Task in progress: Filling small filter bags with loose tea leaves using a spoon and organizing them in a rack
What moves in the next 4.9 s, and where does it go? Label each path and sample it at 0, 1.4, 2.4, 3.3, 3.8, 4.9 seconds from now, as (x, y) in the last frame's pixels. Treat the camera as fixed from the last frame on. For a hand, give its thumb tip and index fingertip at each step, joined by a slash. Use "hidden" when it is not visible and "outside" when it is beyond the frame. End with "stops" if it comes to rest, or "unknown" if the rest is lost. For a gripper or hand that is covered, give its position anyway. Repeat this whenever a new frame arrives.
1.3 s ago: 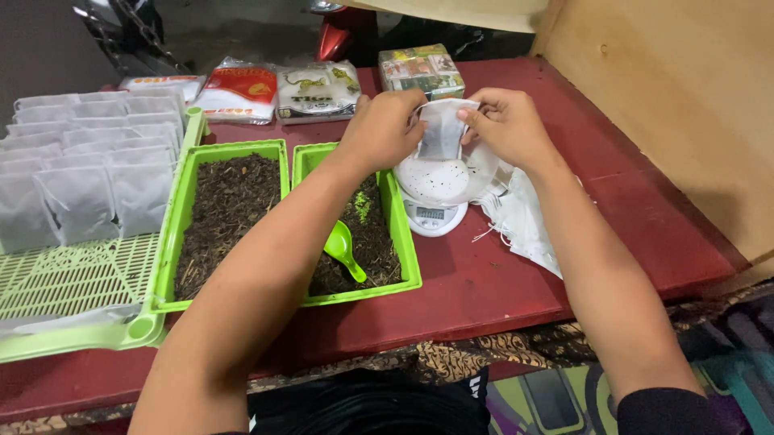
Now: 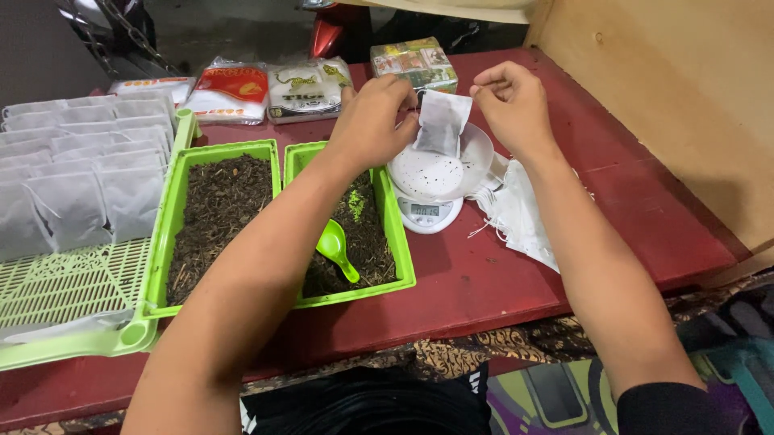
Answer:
white filter bag filled with tea: (441, 123) (442, 123) (444, 115) (443, 111) (450, 107) hidden
left hand: (412, 117)/(410, 110) (417, 122)/(414, 119) (417, 120)/(414, 102) (416, 99)/(407, 64) (410, 78)/(405, 83) (43, 98)/(31, 99)
right hand: (476, 88)/(476, 85) (472, 100)/(463, 102) (455, 99)/(455, 78) (468, 81)/(451, 71) (485, 64)/(465, 65) (488, 64)/(473, 76)

